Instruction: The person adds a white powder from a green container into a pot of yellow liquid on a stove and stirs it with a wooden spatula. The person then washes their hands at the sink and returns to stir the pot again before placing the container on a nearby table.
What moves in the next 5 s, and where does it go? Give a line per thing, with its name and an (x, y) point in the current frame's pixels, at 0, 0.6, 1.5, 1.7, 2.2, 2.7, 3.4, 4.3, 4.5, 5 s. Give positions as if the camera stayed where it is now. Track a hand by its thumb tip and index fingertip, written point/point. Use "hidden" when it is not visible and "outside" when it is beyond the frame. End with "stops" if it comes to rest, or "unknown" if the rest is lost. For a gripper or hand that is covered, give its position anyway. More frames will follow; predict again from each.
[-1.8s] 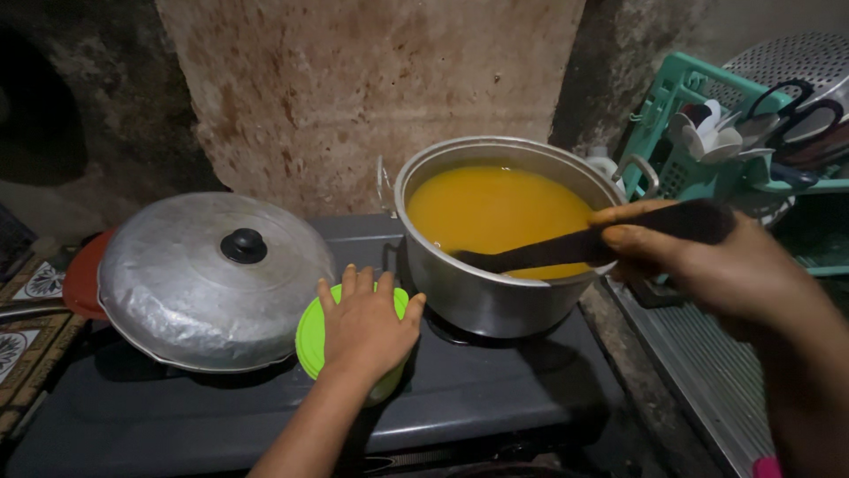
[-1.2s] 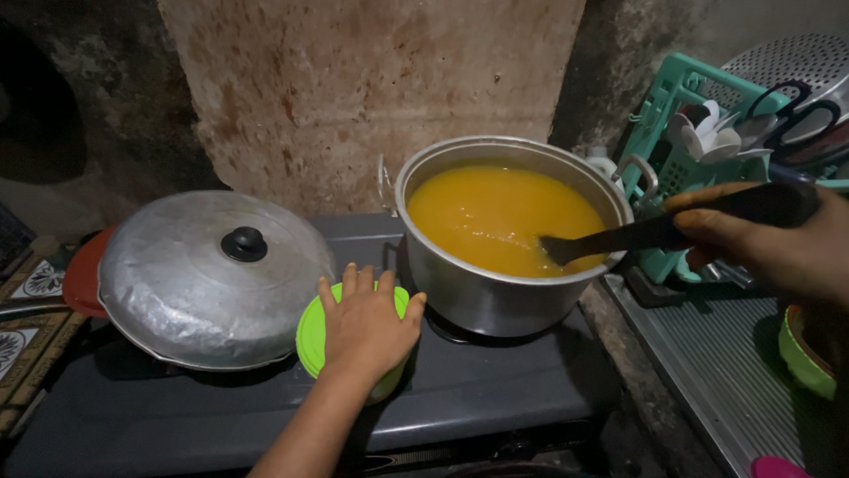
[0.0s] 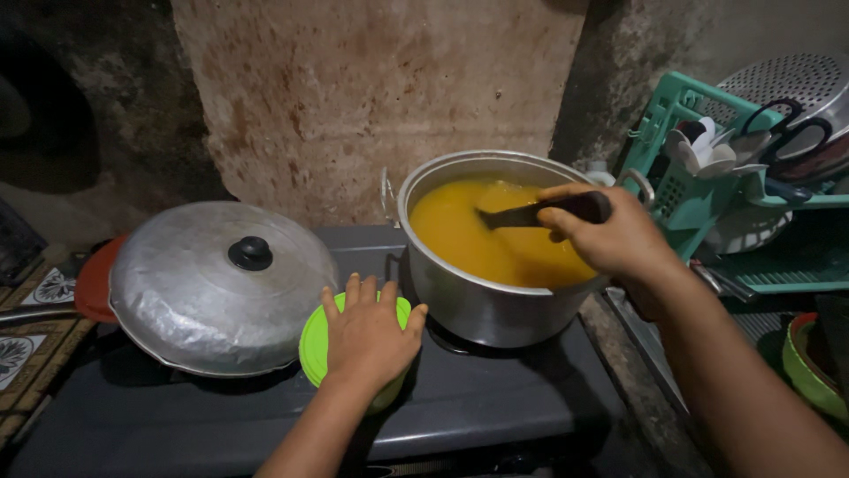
dark wooden spatula: (541, 214) (573, 253) (651, 233) (649, 225) (580, 209) (546, 229) (653, 250) (608, 214) (566, 213) (557, 240)
right hand: (544, 217)/(537, 200) (591, 251)/(582, 237) (677, 231)/(670, 225) (668, 224)/(661, 213) (591, 210)/(587, 195) (555, 225)/(549, 214) (676, 236)/(660, 227) (630, 214)/(628, 204) (579, 214)/(573, 202) (575, 236)/(567, 224)

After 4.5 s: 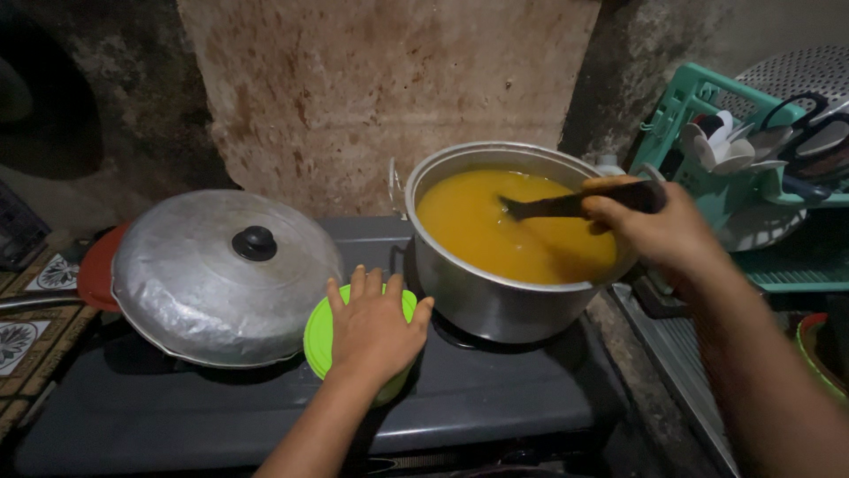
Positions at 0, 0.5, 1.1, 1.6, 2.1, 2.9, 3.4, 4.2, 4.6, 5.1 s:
dark wooden spatula: (578, 204) (569, 231) (644, 242) (642, 214) (553, 224) (587, 252) (619, 259) (599, 265) (589, 268) (589, 268)
lime green plastic lid: (361, 333) (361, 333) (361, 333) (361, 333) (361, 333) (369, 324) (370, 324) (337, 290) (298, 279) (301, 306)
mint green plastic spoon: hidden hidden hidden hidden hidden hidden hidden (392, 362) (361, 351) (356, 344)
left hand: (427, 301)/(397, 273) (426, 302)/(396, 279) (426, 300)/(395, 274) (425, 302)/(394, 277) (426, 304)/(395, 276) (434, 376)/(385, 282) (424, 364)/(382, 284) (381, 307)/(323, 261) (329, 273)/(313, 251) (319, 279)/(337, 269)
right hand: (593, 206)/(586, 194) (589, 228)/(580, 216) (668, 236)/(657, 223) (664, 216)/(657, 206) (562, 234)/(553, 213) (596, 260)/(590, 239) (615, 280)/(609, 248) (552, 294)/(523, 263) (372, 363)/(374, 316) (364, 357)/(369, 336)

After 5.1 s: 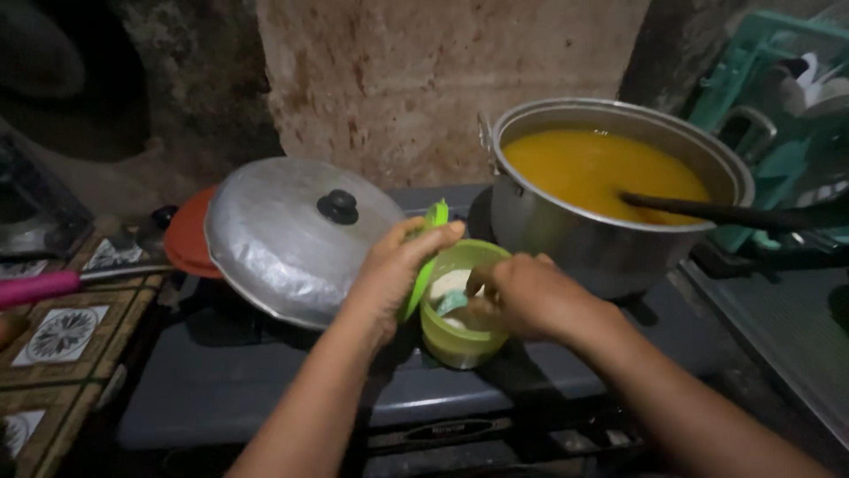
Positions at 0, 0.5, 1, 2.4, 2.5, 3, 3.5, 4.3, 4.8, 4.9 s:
lime green plastic lid: (426, 259) (437, 254) (443, 253) (444, 237) (441, 234) (460, 276) (471, 275) (464, 284) stops
mint green plastic spoon: (458, 303) (483, 261) (486, 303) (547, 262) (557, 254) (603, 178) (659, 129) (708, 72) (692, 81) (689, 82)
left hand: (456, 226)/(449, 225) (464, 219)/(452, 220) (470, 223)/(450, 221) (474, 225)/(449, 213) (472, 224)/(440, 211) (499, 324)/(476, 239) (510, 333)/(505, 231) (538, 280)/(497, 241) stops
right hand: (479, 312)/(476, 293) (468, 267)/(466, 255) (492, 279)/(493, 268) (595, 243)/(590, 256) (609, 231)/(606, 246) (666, 147)/(656, 153) (741, 92)/(726, 105) (793, 39)/(777, 51) (756, 48)/(736, 62) (752, 54)/(739, 70)

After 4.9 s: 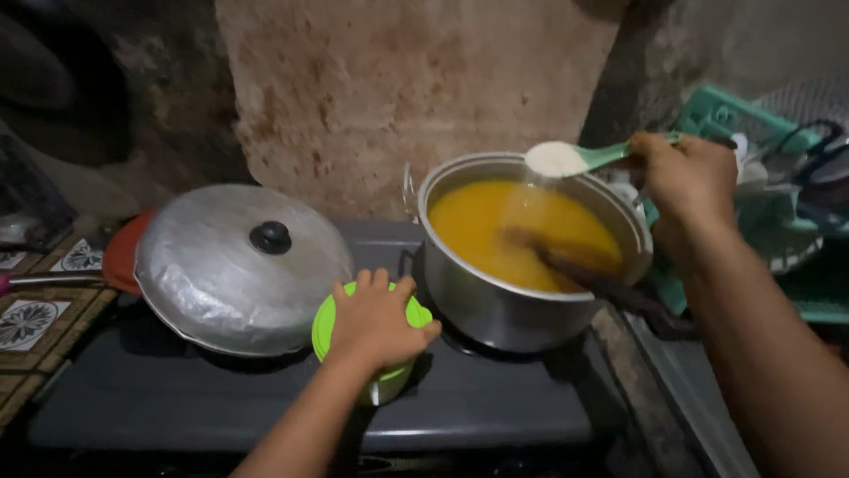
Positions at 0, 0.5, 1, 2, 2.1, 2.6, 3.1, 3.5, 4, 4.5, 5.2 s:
mint green plastic spoon: (593, 157) (596, 138) (593, 140) (594, 138) (594, 140) (592, 142) (589, 148) (585, 154) (587, 157) (591, 154) (578, 142)
right hand: (639, 140)/(631, 153) (639, 123)/(628, 133) (638, 125)/(630, 137) (638, 124)/(627, 135) (635, 121)/(626, 134) (635, 124)/(626, 138) (630, 131)/(621, 141) (628, 136)/(617, 146) (629, 140)/(620, 153) (632, 136)/(624, 152) (618, 129)/(608, 139)

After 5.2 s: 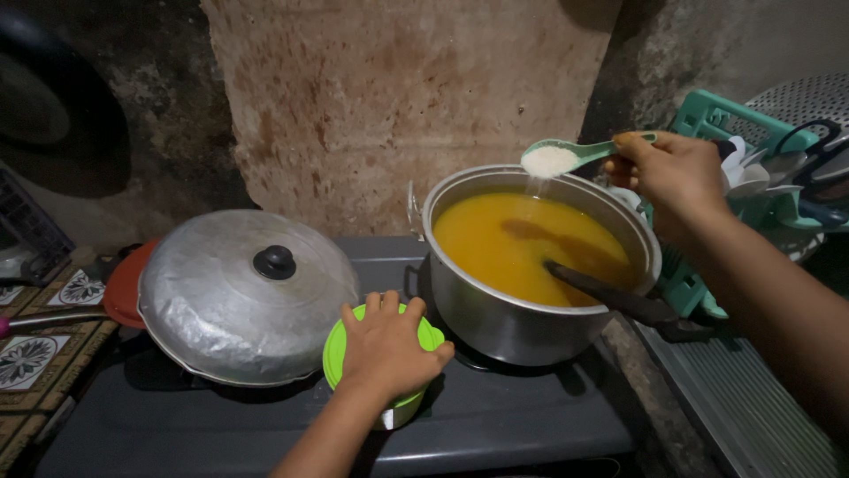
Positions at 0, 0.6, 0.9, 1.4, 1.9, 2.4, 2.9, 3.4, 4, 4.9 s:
mint green plastic spoon: (584, 153) (586, 145) (607, 147) (640, 153) (671, 168) (646, 164) (601, 141) (573, 144) (559, 143) (541, 220)
right hand: (624, 138)/(613, 148) (624, 130)/(613, 140) (650, 132)/(643, 145) (684, 140)/(677, 150) (717, 156)/(711, 155) (690, 155)/(683, 161) (635, 129)/(629, 139) (608, 138)/(603, 133) (583, 157)/(575, 140) (574, 206)/(566, 202)

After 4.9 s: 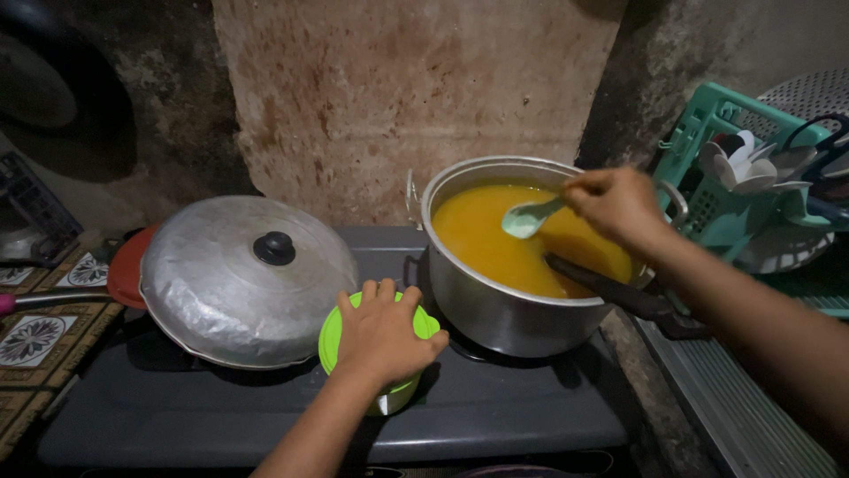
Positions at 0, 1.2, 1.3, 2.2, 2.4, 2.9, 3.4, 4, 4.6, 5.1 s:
mint green plastic spoon: (544, 211) (528, 215) (531, 217) (551, 202) (549, 216) (589, 218) (682, 243) (786, 274) outside hidden
left hand: (442, 341)/(414, 302) (445, 343)/(416, 304) (446, 342)/(416, 304) (446, 301)/(409, 278) (445, 272)/(420, 247) (544, 255)/(512, 200) (630, 261)/(603, 188) (735, 296)/(712, 217) outside unknown
right hand: (577, 197)/(569, 193) (567, 207)/(561, 194) (559, 212)/(553, 198) (596, 217)/(592, 202) (600, 229)/(592, 210) (658, 232)/(659, 234) (756, 274)/(765, 280) outside unknown

